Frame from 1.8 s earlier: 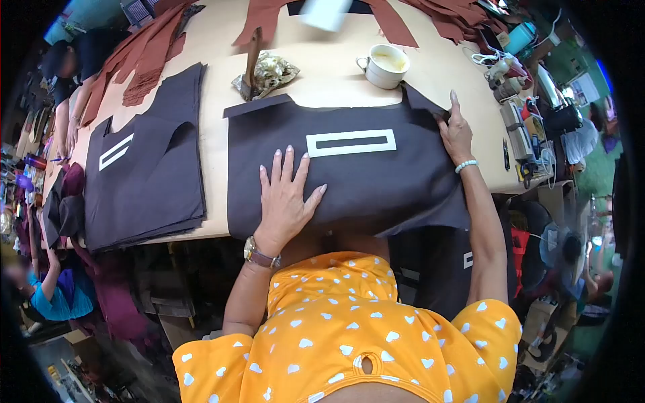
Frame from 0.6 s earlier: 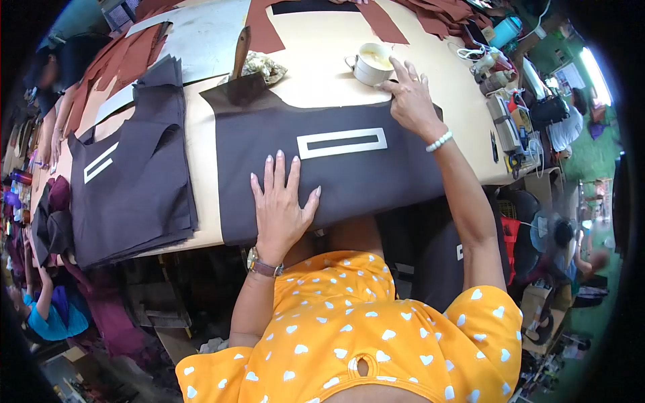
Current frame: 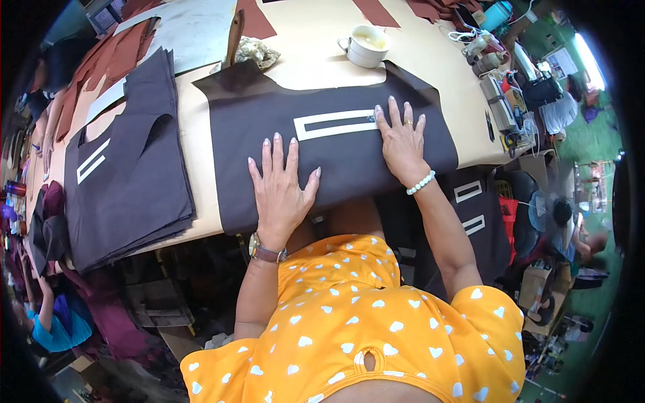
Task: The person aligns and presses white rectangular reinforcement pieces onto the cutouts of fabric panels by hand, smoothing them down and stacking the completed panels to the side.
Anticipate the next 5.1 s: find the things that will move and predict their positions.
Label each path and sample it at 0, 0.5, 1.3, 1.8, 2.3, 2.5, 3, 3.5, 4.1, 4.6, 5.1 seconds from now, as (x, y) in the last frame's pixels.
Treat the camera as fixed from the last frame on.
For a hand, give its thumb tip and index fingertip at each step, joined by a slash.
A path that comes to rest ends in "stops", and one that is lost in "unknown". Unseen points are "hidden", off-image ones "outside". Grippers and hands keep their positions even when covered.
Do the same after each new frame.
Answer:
dark fabric panel with white rectangular frame: (335, 146) (333, 148) (336, 145) (332, 146) (349, 147) (350, 147) (390, 182) (469, 313) (477, 272) (473, 272) (483, 276)
left hand: (314, 172)/(292, 141) (314, 174)/(290, 142) (286, 174)/(267, 138) (283, 177)/(259, 138) (229, 144)/(203, 147) (224, 133)/(213, 140) (225, 173)/(228, 145) (439, 298)/(460, 283) (430, 285)/(443, 254) (425, 282)/(424, 250) (329, 193)/(314, 163)
right hand: (391, 132)/(380, 109) (387, 129)/(386, 108) (338, 143)/(326, 114) (311, 150)/(290, 126) (432, 111)/(451, 98) (419, 99)/(437, 84) (457, 123)/(477, 105) (507, 320)/(521, 309) (516, 240)/(528, 234) (506, 229)/(525, 227) (441, 137)/(467, 120)

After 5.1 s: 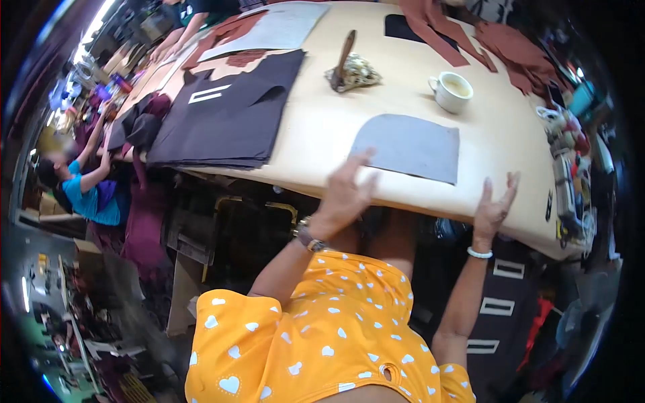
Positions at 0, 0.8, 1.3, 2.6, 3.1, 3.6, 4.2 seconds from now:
dark fabric panel with white rectangular frame: (220, 116) (212, 110) (274, 151) (405, 164) (402, 170) (401, 178) (397, 173)
left hand: (374, 177)/(371, 148) (285, 76)/(271, 72) (369, 129)/(370, 121) (388, 131)/(385, 108) (389, 125)/(378, 119) (379, 127)/(371, 122) (376, 128)/(366, 126)
right hand: (490, 181)/(517, 173) (448, 167)/(471, 150) (360, 139)/(397, 107) (494, 125)/(512, 107) (439, 88)/(457, 90) (464, 121)/(453, 110) (451, 183)/(447, 151)

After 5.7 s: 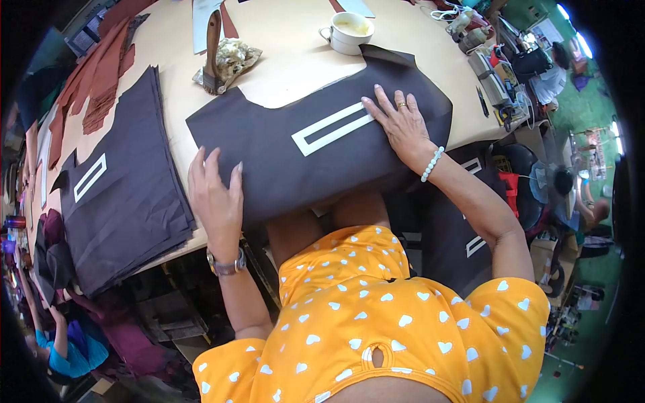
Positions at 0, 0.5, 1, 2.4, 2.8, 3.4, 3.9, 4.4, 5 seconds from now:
dark fabric panel with white rectangular frame: (333, 146) (330, 147) (325, 148) (426, 193) (492, 279) (468, 199) (462, 194) (464, 200) (464, 200)
left hand: (235, 167)/(216, 151) (234, 186)/(207, 175) (239, 195)/(210, 187) (366, 221)/(370, 176) (460, 259)/(481, 245) (422, 193)/(420, 164) (405, 197)/(409, 170) (408, 212)/(403, 187) (158, 189)/(151, 181)
right hand: (390, 120)/(367, 97) (365, 137)/(345, 110) (323, 158)/(296, 135) (499, 178)/(519, 170) (537, 258)/(546, 252) (504, 156)/(513, 150) (492, 144)/(505, 142) (507, 145)/(525, 157) (361, 130)/(385, 94)

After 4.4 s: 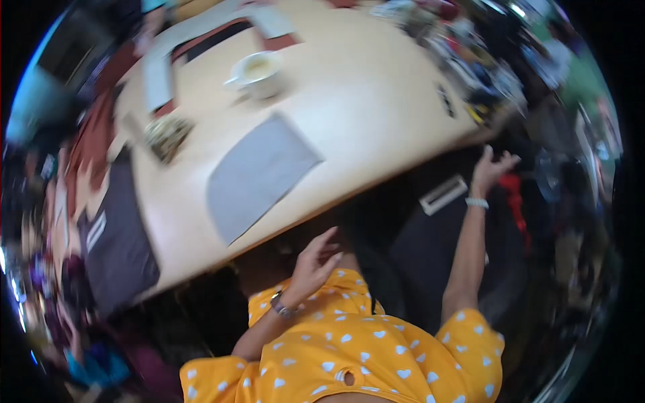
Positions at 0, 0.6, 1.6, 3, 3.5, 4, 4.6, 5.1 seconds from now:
dark fabric panel with white rectangular frame: (116, 242) (109, 251) (109, 249) (264, 194) (268, 190) (258, 190) (263, 191) (267, 191)
left hand: (340, 256)/(334, 229) (126, 249)/(121, 244) (118, 230)/(119, 225) (227, 215)/(204, 191) (232, 215)/(208, 195) (237, 217)/(205, 194) unknown
right hand: (489, 146)/(517, 156) (254, 187)/(259, 148) (260, 183)/(261, 148) (334, 101)/(328, 67) (341, 70)/(344, 44) (238, 91)/(264, 67) (266, 81)/(261, 83) (303, 166)/(278, 153)

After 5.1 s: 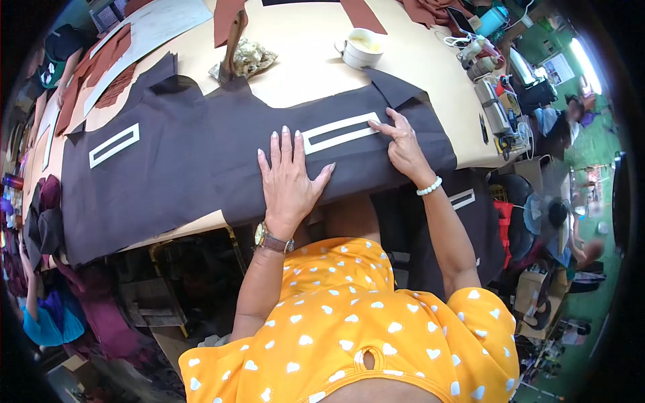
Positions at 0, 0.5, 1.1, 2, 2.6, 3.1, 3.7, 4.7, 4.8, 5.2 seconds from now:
dark fabric panel with white rectangular frame: (341, 153) (341, 152) (338, 154) (333, 156) (340, 152) (345, 144) (448, 266) (471, 247) (470, 244) (481, 247)
right hand: (394, 140)/(374, 122) (386, 144)/(381, 122) (384, 140)/(366, 113) (321, 158)/(302, 133) (411, 112)/(414, 81) (433, 84)/(450, 64) (496, 265)/(509, 260) (502, 209)/(513, 203) (500, 206)/(512, 201) (499, 183)/(516, 183)

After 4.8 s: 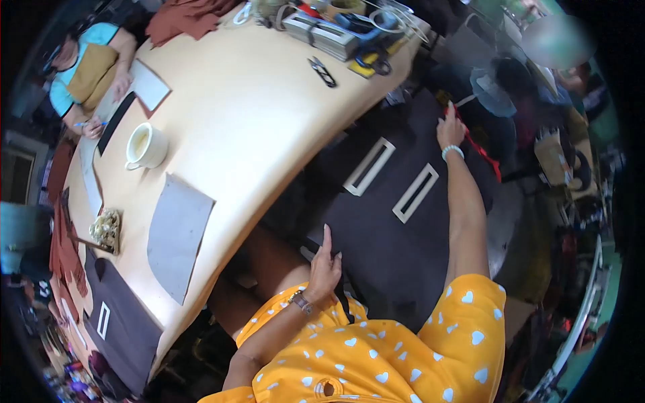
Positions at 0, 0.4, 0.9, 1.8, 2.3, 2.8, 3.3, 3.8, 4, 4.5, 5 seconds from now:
dark fabric panel with white rectangular frame: (406, 214) (361, 262) stops
left hand: (339, 253)/(325, 224) (298, 267)/(279, 237) (117, 244)/(88, 252) (115, 236)/(105, 244) (118, 241)/(101, 243) (116, 243)/(102, 241) (114, 242)/(105, 240) (117, 242)/(104, 243) stops
right hand: (440, 119)/(449, 102) (393, 109)/(416, 89) (126, 238)/(104, 217) (122, 235)/(123, 226) (112, 238)/(94, 237) (115, 251)/(94, 237) (117, 254)/(104, 240) (114, 249)/(109, 240) (114, 240)/(113, 239) (108, 235)/(110, 234) (72, 248)/(71, 248)

